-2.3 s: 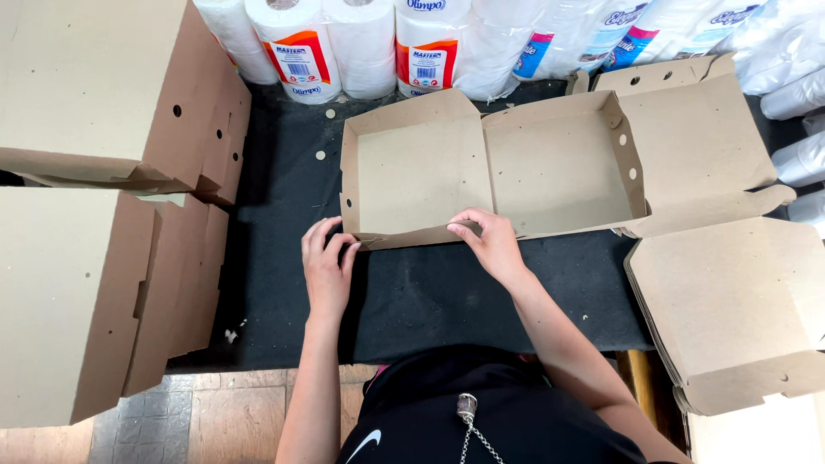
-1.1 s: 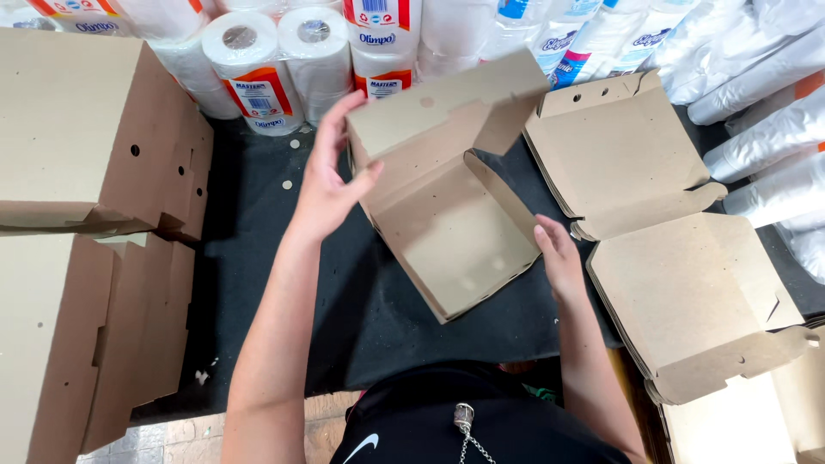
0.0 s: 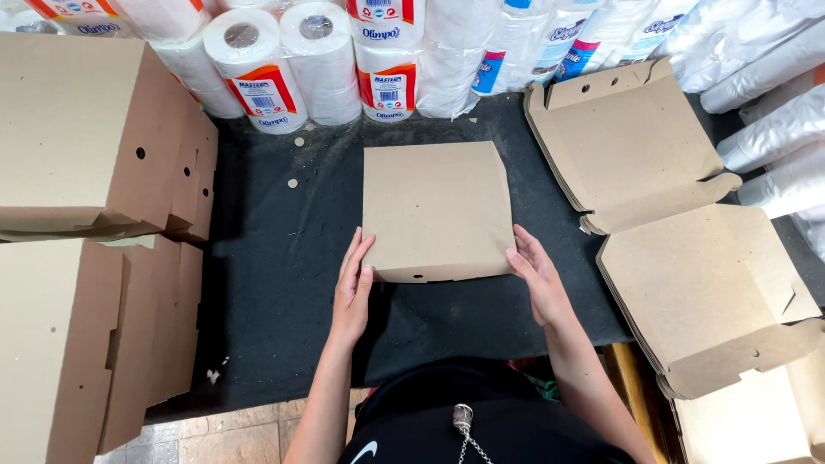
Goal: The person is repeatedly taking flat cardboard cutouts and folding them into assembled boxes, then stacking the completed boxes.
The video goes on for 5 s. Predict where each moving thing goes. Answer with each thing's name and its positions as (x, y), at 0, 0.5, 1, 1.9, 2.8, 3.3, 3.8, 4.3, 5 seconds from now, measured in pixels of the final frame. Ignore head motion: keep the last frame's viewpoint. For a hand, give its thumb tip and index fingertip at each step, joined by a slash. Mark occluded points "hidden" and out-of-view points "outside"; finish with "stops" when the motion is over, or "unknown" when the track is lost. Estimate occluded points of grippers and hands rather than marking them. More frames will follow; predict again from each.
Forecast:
brown cardboard box: (436, 211) (433, 214) (315, 201) outside (48, 122) stops
brown cardboard box: (668, 209) (668, 209) (668, 209) (668, 209) (668, 209) (668, 209) (696, 216) (685, 218) (715, 212)
left hand: (367, 266)/(372, 238) (369, 272)/(363, 245) (319, 340)/(265, 297) outside (229, 454)/(203, 427) (450, 256)/(449, 218) (642, 315)/(669, 304) (651, 307)/(651, 312) (660, 311)/(665, 317)
right hand: (510, 251)/(518, 229) (493, 261)/(501, 248) (448, 212)/(448, 189) (64, 18)/(108, 21) (248, 175)/(240, 143) (535, 300)/(527, 284) (712, 438)/(719, 423) (769, 461)/(776, 449) (799, 358)/(805, 340)

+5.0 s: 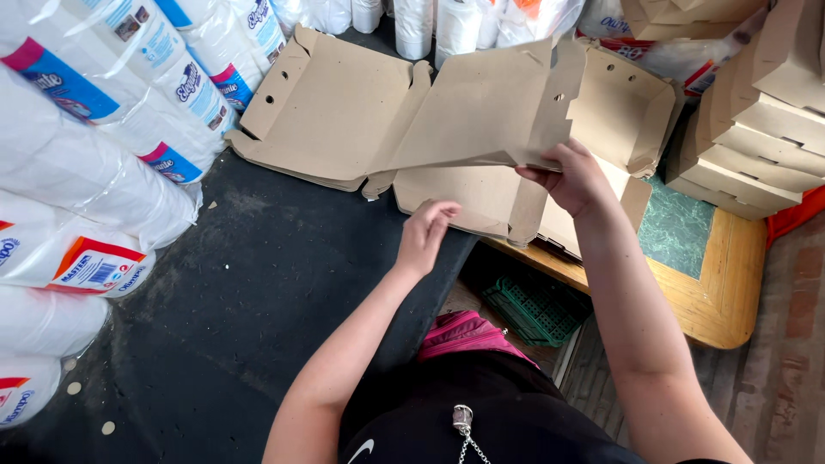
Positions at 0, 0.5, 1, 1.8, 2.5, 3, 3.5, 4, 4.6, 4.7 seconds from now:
brown cardboard box: (412, 116) (426, 167) (219, 317) outside (63, 372) (90, 376) (70, 382) (39, 407) (57, 409) (49, 413)
left hand: (446, 216)/(460, 211) (215, 252)/(255, 199) (272, 381)/(269, 353) (299, 415)/(293, 409) (305, 347)/(301, 342) (309, 348)/(302, 340) (311, 349)/(304, 341) (233, 461)/(221, 442) (250, 427)/(246, 433) (256, 418)/(251, 423)
right hand: (543, 153)/(538, 137) (624, 173)/(620, 160) (458, 80)/(437, 70) (100, 109)/(109, 117) (350, 224)/(328, 239) (347, 287)/(340, 284) (335, 301)/(333, 303) (287, 380)/(275, 369) (282, 385)/(284, 381) (279, 387)/(282, 383)

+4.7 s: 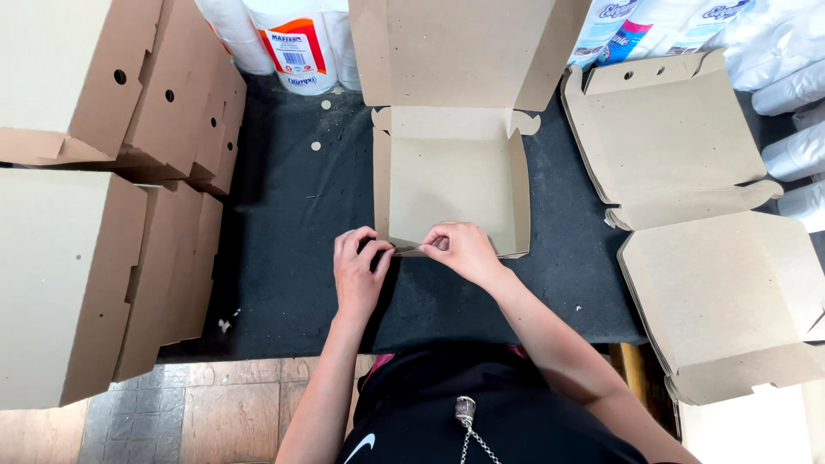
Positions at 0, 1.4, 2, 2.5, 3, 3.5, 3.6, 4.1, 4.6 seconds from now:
brown cardboard box: (451, 120) (504, 143) (557, 168) (521, 158) (502, 156) (491, 152) (491, 152) (484, 146) (410, 173)
left hand: (391, 249)/(388, 248) (481, 293)/(484, 245) (463, 284)/(470, 268) (389, 209)/(394, 211) (414, 221)/(413, 207) (415, 223)/(414, 205) (415, 223)/(414, 205) (407, 217)/(410, 212) (338, 239)/(336, 240)
right hand: (422, 251)/(424, 251) (615, 130)/(615, 135) (677, 207)/(679, 205) (564, 232)/(572, 217) (481, 220)/(481, 216) (458, 206)/(467, 214) (452, 204)/(465, 212) (452, 205)/(462, 213) (552, 245)/(591, 193)

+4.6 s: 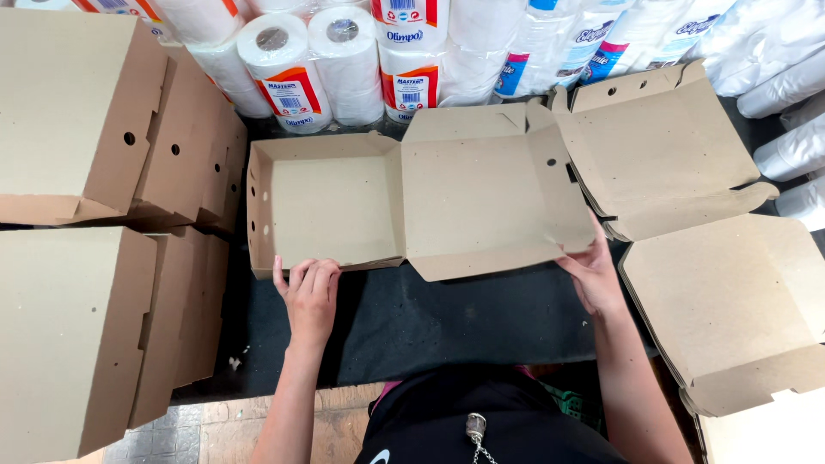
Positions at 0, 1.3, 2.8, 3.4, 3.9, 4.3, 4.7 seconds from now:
brown cardboard box: (406, 200) (403, 199) (446, 182) (389, 135) (399, 169) (419, 172) (421, 173)
left hand: (340, 268)/(338, 270) (434, 236)/(439, 234) (390, 68)/(361, 91) (230, 134)/(227, 120) (303, 221)/(297, 208) (351, 252)/(341, 243) (434, 245)/(441, 236)
right hand: (550, 260)/(585, 206) (539, 225)/(544, 222) (620, 158)/(687, 107) (404, 311)/(391, 296) (466, 241)/(460, 236) (482, 236)/(480, 236) (470, 232)/(472, 226)

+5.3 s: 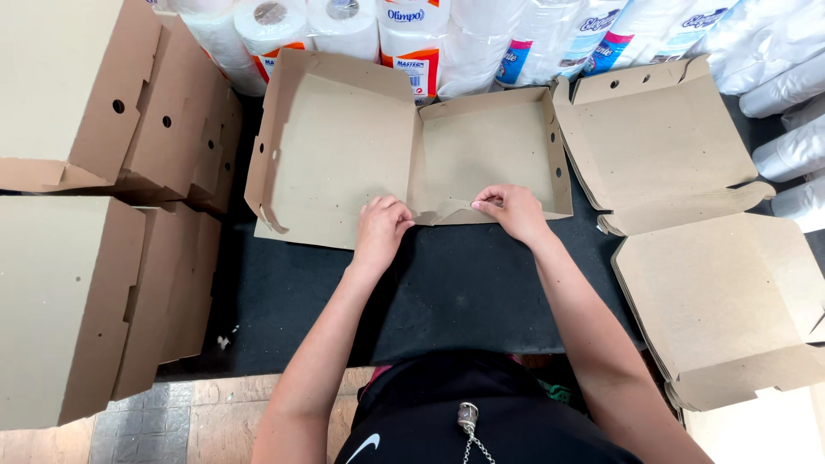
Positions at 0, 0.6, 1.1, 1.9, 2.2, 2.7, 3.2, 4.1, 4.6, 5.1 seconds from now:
brown cardboard box: (415, 155) (427, 154) (433, 150) (485, 163) (481, 160) (483, 160) (487, 164) (451, 152) (450, 145) (446, 155)
left hand: (412, 226)/(407, 223) (439, 218)/(435, 217) (441, 244)/(440, 204) (372, 243)/(366, 229) (336, 242)/(337, 241) (350, 237)/(346, 238) (361, 233)/(359, 234) (336, 132)/(293, 114) (390, 126)/(361, 59) (375, 188)/(348, 126)
right hand: (478, 206)/(476, 204) (467, 212)/(467, 213) (485, 205)/(489, 205) (469, 236)/(463, 232) (469, 228)/(465, 228) (469, 221)/(467, 222) (467, 225)/(466, 228) (589, 208)/(580, 195) (555, 186)/(573, 170) (543, 196)/(528, 184)

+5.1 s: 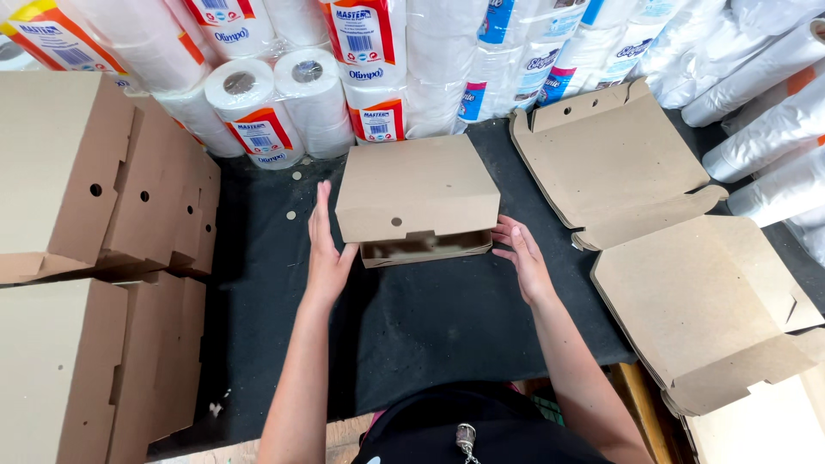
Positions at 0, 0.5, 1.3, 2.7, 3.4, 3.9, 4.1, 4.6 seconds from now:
brown cardboard box: (418, 200) (418, 201) (415, 206) outside (19, 418) hidden hidden hidden
left hand: (353, 239)/(321, 185) (351, 249)/(349, 227) (352, 262)/(348, 239) outside (365, 311)/(345, 285) (654, 325)/(675, 310) (627, 345)/(660, 339) (634, 346)/(647, 337)
right hand: (515, 227)/(501, 216) (495, 224)/(494, 213) (478, 246)/(484, 239) (47, 294)/(40, 276) (469, 307)/(460, 290) (674, 439)/(672, 420) outside/(720, 460) outside/(801, 450)

